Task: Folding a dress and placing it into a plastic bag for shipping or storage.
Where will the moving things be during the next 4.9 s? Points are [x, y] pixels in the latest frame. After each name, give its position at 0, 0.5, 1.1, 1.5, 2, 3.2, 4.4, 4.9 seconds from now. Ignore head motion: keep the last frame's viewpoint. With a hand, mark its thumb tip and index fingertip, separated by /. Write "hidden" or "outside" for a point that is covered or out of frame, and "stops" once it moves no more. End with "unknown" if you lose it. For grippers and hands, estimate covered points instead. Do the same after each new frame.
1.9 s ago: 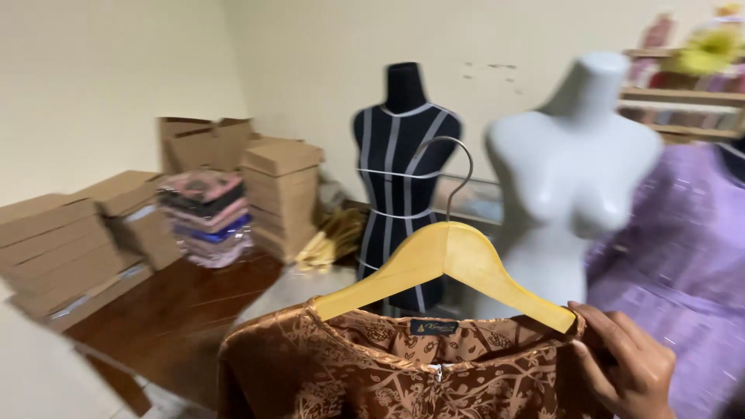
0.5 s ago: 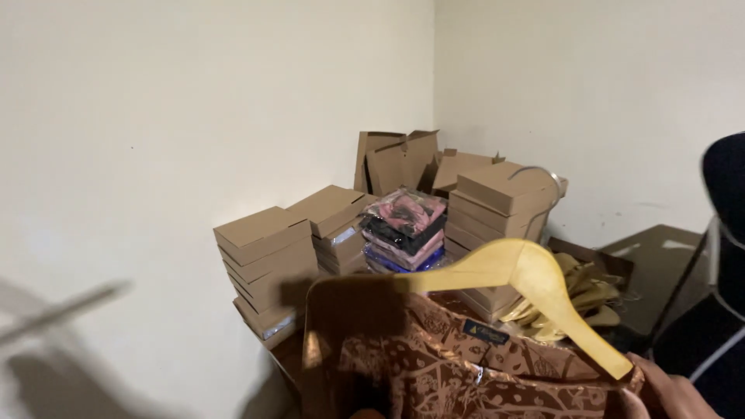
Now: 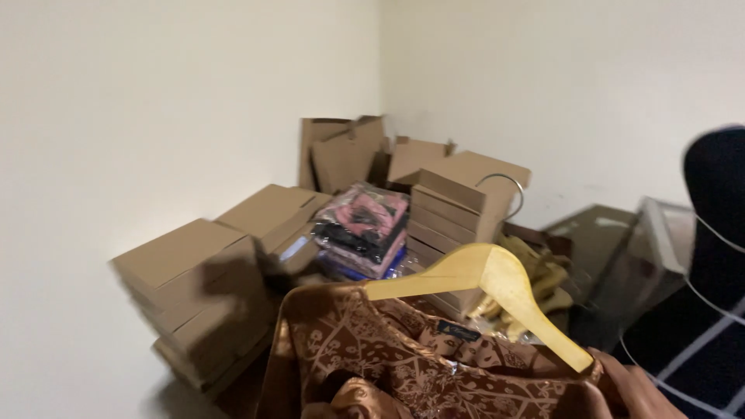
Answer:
brown satin patterned dress: [425, 372] [379, 257] [393, 250] [396, 256] [400, 263] [386, 261] [400, 245] [393, 242]
light wooden hanger: [484, 268] [405, 221] [416, 240] [424, 252] [433, 263] [424, 251] [428, 238] [425, 244]
right hand: [587, 380]/[591, 353] [440, 246]/[441, 229] [415, 271]/[423, 265] unknown

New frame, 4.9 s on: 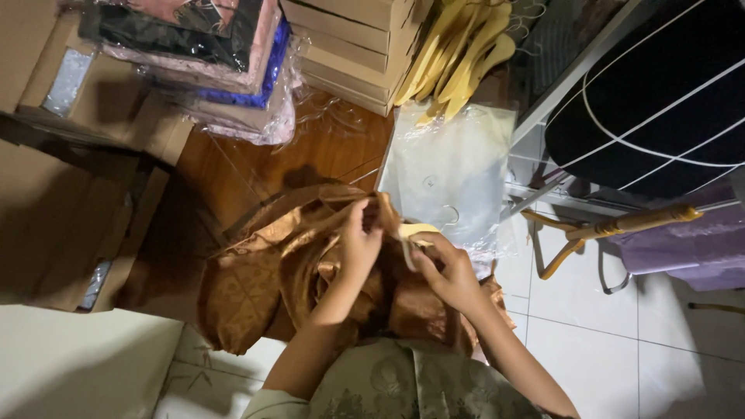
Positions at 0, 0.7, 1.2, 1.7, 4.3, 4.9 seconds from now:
light wooden hanger: [421, 233] [423, 236] [479, 242] [464, 190] [409, 94] [409, 94]
left hand: [384, 222]/[371, 202] [364, 238]/[361, 221] [350, 233]/[316, 202] [442, 272]/[432, 257] [423, 263]/[424, 261] [381, 269]/[386, 258]
right hand: [415, 255]/[411, 238] [428, 265]/[443, 245] [472, 264]/[479, 240] [451, 210]/[463, 185] unknown

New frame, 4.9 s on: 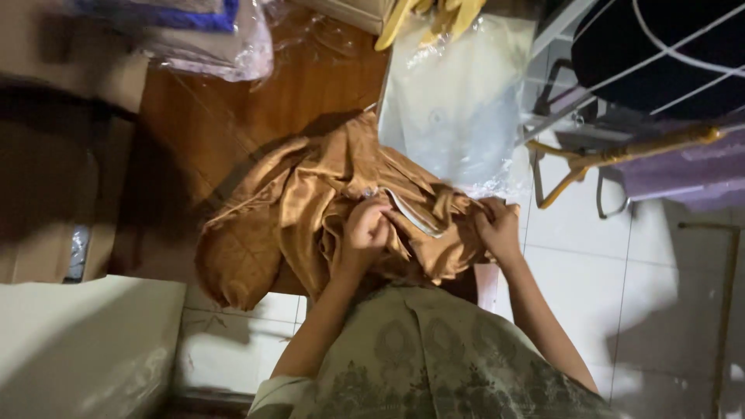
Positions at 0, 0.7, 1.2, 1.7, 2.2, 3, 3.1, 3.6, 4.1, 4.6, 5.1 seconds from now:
brown satin patterned dress: [349, 215] [349, 216] [346, 219] [354, 221] [356, 225] [356, 211] [356, 213] [355, 218] [360, 223] [361, 224] [365, 232]
left hand: [385, 217]/[390, 206] [372, 201]/[347, 182] [380, 216]/[357, 190] [400, 220]/[382, 197] [397, 271]/[388, 252] [380, 261]/[374, 251] [379, 265]/[372, 257] [390, 283]/[395, 265] [394, 285]/[400, 266] [393, 283]/[399, 261] [352, 195]/[331, 158]
right hand: [474, 214]/[472, 203] [382, 202]/[380, 190] [391, 216]/[384, 217] [408, 208]/[407, 205] [436, 180]/[436, 178] [440, 240]/[444, 214] [441, 238]/[446, 215] [443, 237]/[446, 212] [442, 242]/[446, 217] [457, 231]/[473, 203] [474, 211]/[479, 211]

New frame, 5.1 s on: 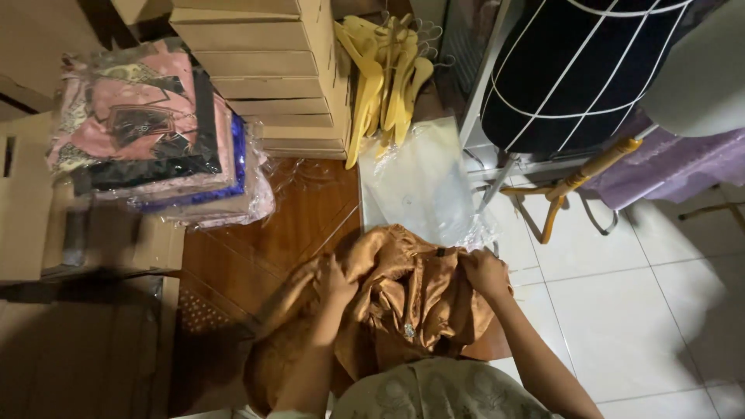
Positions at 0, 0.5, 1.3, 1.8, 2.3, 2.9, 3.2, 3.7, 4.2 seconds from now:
brown satin patterned dress: [378, 308] [371, 334] [352, 329] [368, 304] [348, 308] [272, 331] [317, 339] [338, 333] [321, 348]
left hand: [360, 281]/[335, 256] [395, 304]/[374, 246] [365, 307]/[366, 302] [339, 246]/[352, 242] [231, 254]/[244, 241] [16, 301]/[1, 314] [289, 287]/[252, 240] [319, 279]/[327, 277] [232, 293]/[236, 278]
right hand: [462, 262]/[468, 261] [405, 296]/[395, 277] [399, 291]/[393, 267] [399, 368]/[410, 328] [483, 300]/[478, 281] [535, 293]/[536, 275] [420, 302]/[412, 290] [430, 344]/[448, 342] [426, 320]/[428, 270]

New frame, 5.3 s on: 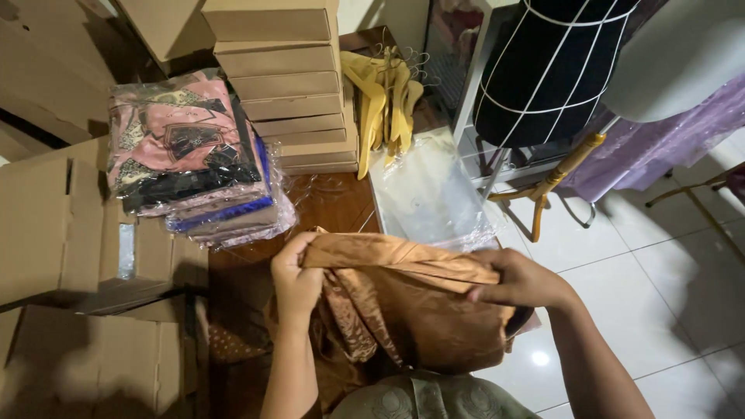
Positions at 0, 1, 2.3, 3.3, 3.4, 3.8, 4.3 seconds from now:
brown satin patterned dress: [396, 303] [406, 299] [364, 181] [395, 250] [396, 253] [366, 278] [328, 294]
left hand: [326, 251]/[330, 239] [278, 265]/[278, 253] [233, 162]/[227, 141] [360, 355]/[333, 333] [353, 354]/[336, 351] [252, 262]/[247, 247] [219, 228]/[208, 206]
right hand: [478, 301]/[469, 282] [504, 238]/[495, 239] [548, 182]/[547, 179] [375, 299]/[364, 288] [372, 302]/[364, 291] [374, 312]/[364, 309] [343, 340]/[333, 328]

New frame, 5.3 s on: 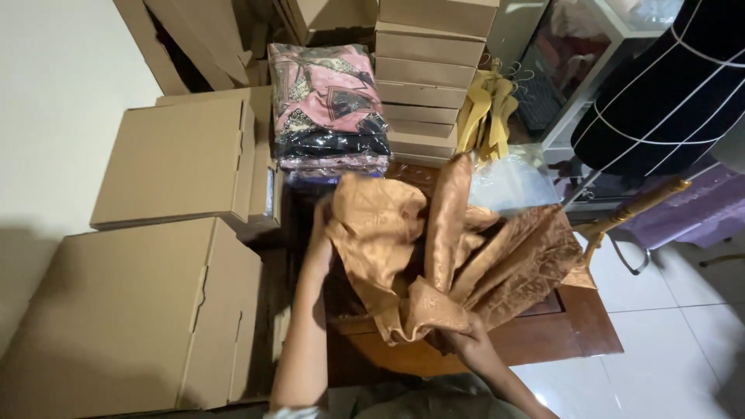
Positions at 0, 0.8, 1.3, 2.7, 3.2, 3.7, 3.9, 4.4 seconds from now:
brown satin patterned dress: [442, 262] [453, 274] [440, 263] [450, 290] [444, 287] [444, 284] [443, 283] [426, 275]
left hand: [339, 223]/[335, 205] [361, 300]/[363, 271] [356, 307]/[350, 307] [355, 372]/[331, 363] [358, 391]/[341, 377] [347, 391]/[344, 388] [364, 389]/[349, 390] [346, 378]/[343, 385]
right hand: [442, 324]/[437, 330] [427, 323]/[422, 319] [442, 325]/[439, 292] [469, 292]/[461, 290] [427, 247]/[425, 245] [431, 228]/[429, 211] [412, 265]/[415, 261] [355, 277]/[346, 273]

